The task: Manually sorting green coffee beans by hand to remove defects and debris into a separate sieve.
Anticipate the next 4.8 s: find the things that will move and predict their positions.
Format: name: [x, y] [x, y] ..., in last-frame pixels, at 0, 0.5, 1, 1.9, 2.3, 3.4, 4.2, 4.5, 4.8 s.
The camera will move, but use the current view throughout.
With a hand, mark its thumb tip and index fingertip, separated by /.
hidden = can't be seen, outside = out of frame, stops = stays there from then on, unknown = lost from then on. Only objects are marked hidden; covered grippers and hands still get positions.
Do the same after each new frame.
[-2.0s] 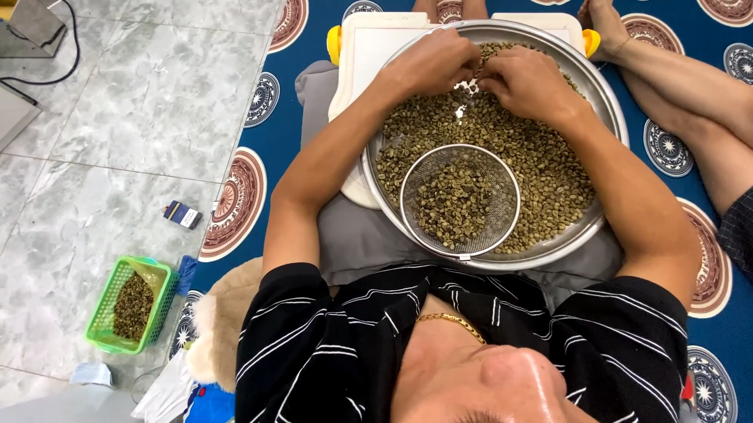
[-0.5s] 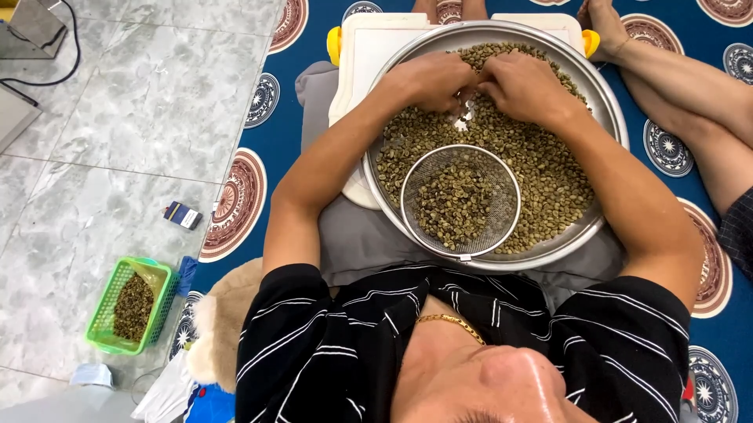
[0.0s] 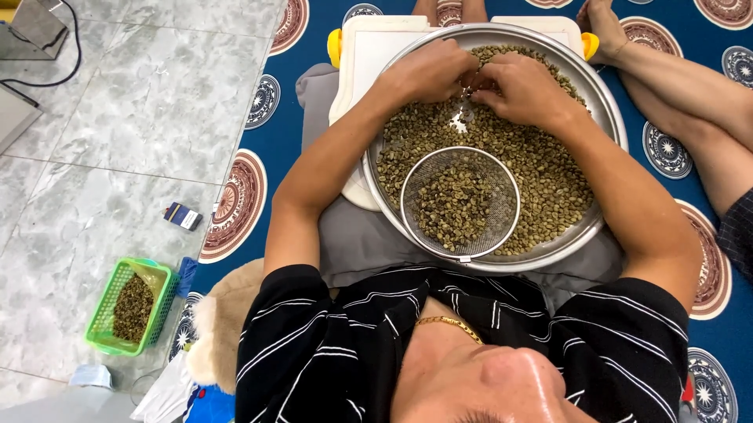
defective coffee beans: hidden hidden hidden hidden hidden [456, 176] [451, 196] hidden hidden
left hand: [453, 89]/[464, 85] [486, 125]/[497, 119] [488, 150]/[485, 144] [449, 85]/[449, 94] [461, 82]/[465, 81] [453, 84]/[459, 84] [456, 84]/[460, 83] [451, 77]/[463, 84] [454, 69]/[461, 78]
right hand: [479, 97]/[484, 88] [462, 135]/[474, 113] [476, 120]/[474, 114] [489, 90]/[487, 86] [485, 89]/[481, 85] [464, 181]/[461, 178] [454, 199]/[451, 196] [450, 185]/[437, 178] [481, 104]/[475, 98]

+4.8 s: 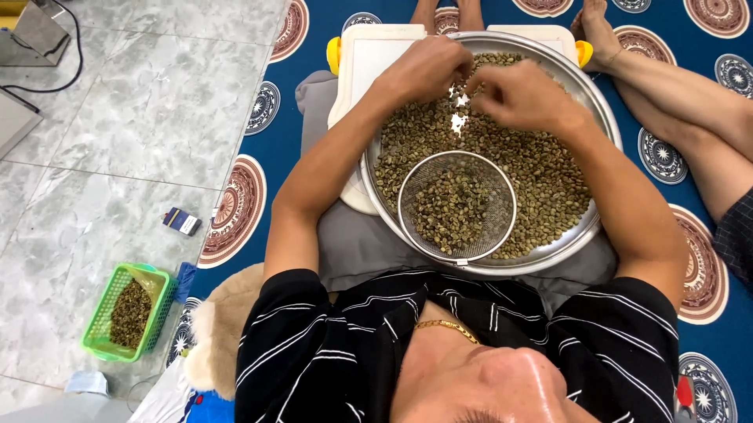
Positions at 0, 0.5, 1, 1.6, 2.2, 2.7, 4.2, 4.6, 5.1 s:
left hand: [451, 72]/[458, 81] [461, 89]/[463, 81] [447, 109]/[441, 113] [455, 91]/[458, 92] [457, 115]/[460, 109] [457, 137]/[461, 111] [452, 116]/[457, 110] [457, 99]/[469, 100] [467, 118]/[473, 102]
right hand: [478, 107]/[472, 101] [473, 130]/[478, 101] [479, 102]/[491, 100] [481, 137]/[475, 136] outside/[751, 366] [694, 304]/[718, 279] [482, 101]/[483, 97] [498, 94]/[491, 89] [493, 108]/[488, 99]

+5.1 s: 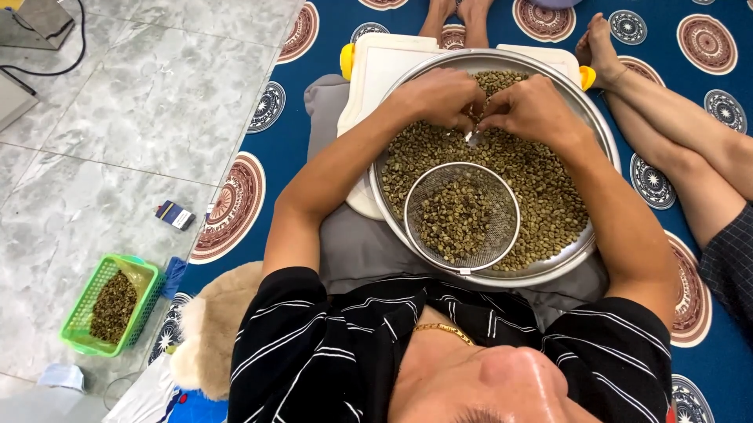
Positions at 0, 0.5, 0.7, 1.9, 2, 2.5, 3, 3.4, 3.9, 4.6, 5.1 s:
defective coffee beans: [476, 128] [483, 147] hidden hidden hidden hidden hidden hidden hidden hidden hidden
left hand: [464, 133]/[471, 119] [452, 116]/[453, 118] [455, 121]/[454, 118] [476, 167]/[491, 164] [481, 166]/[491, 162] [465, 155]/[471, 142] [451, 113]/[452, 123] [455, 106]/[465, 111] [466, 113]/[462, 118] [470, 124]/[468, 125] [460, 103]/[466, 105]
right hand: [489, 125]/[485, 117] [491, 148]/[484, 142] [485, 202]/[470, 191] [494, 129]/[491, 120] [495, 122]/[493, 117] [509, 102]/[499, 92] [504, 117]/[488, 105] [500, 118]/[485, 109] [501, 117]/[486, 87] [475, 182]/[457, 167] [491, 132]/[489, 122]

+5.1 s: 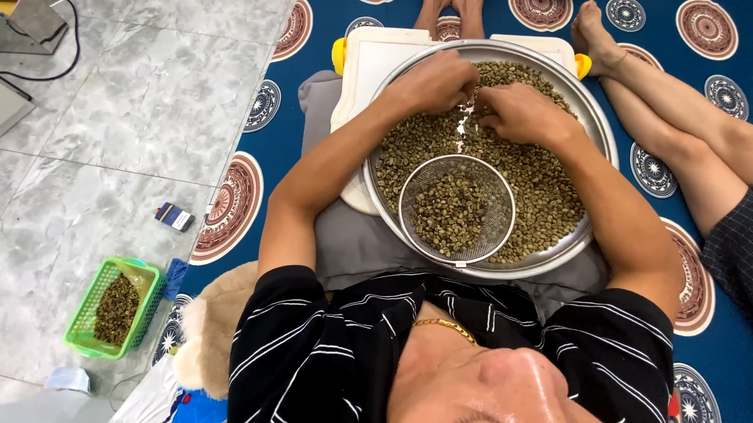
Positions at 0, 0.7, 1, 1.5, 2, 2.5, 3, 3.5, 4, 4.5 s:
left hand: [457, 96]/[463, 97] [471, 114]/[470, 101] [457, 128]/[463, 117] [457, 95]/[467, 96] [468, 100]/[503, 56] [466, 104]/[503, 57] [449, 60]/[473, 43] [458, 133]/[454, 122] [458, 103]/[461, 100] [456, 98]/[461, 95]
right hand: [488, 125]/[486, 114] [499, 113]/[489, 107] [494, 113]/[486, 108] [496, 112]/[487, 106] [475, 149]/[466, 146] [476, 137]/[470, 136] [499, 147]/[498, 119] [484, 106]/[493, 104] [488, 112]/[490, 98] [468, 129]/[475, 103]

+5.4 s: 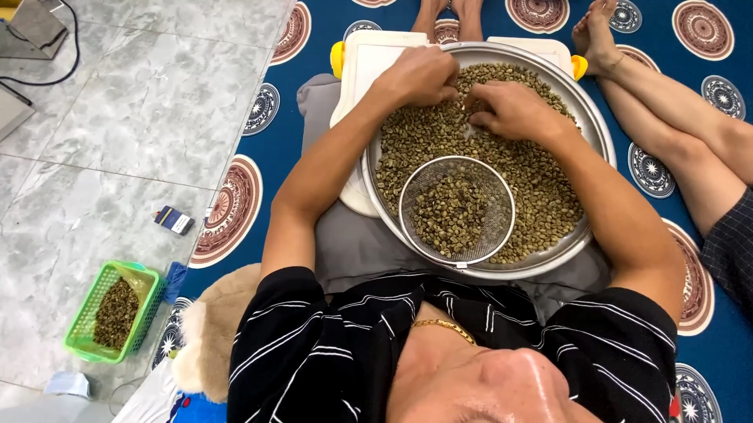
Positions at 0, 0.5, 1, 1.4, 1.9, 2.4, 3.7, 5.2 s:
defective coffee beans: hidden hidden hidden [476, 103] [475, 186] hidden hidden hidden
left hand: [451, 97]/[442, 90] [457, 115]/[454, 114] [461, 103]/[462, 102] [466, 103]/[467, 104] [461, 187]/[473, 184] [472, 118]/[465, 106] [460, 109]/[463, 108] [455, 104]/[458, 105]
right hand: [473, 122]/[473, 109] [486, 116]/[495, 109] [491, 121]/[482, 114] [482, 119]/[485, 115] [487, 123]/[477, 108] [470, 137]/[478, 121] [488, 120]/[486, 113] [492, 120]/[490, 111]

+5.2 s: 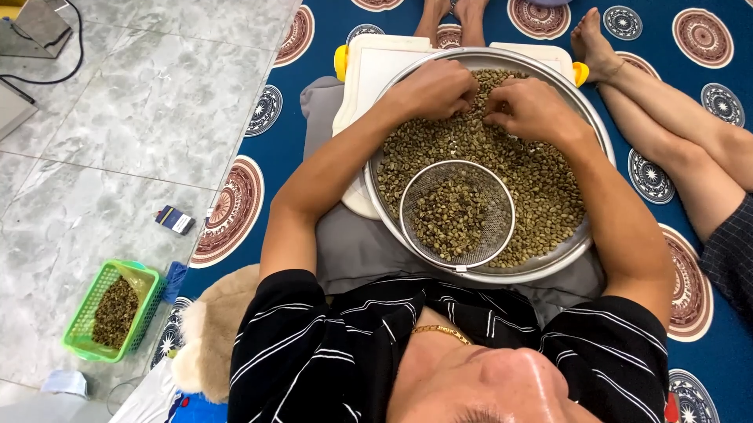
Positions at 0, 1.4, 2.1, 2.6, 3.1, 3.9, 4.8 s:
left hand: [457, 105]/[461, 106] [454, 99]/[456, 106] [486, 154]/[486, 153] [463, 121]/[471, 105] [469, 100]/[468, 100] [480, 100]/[473, 93] [443, 144]/[450, 115]
right hand: [494, 122]/[493, 112] [487, 126]/[488, 120] [491, 113]/[489, 102] [494, 99]/[501, 95] [481, 118]/[485, 127] [475, 141]/[488, 112] [499, 111]/[499, 110]

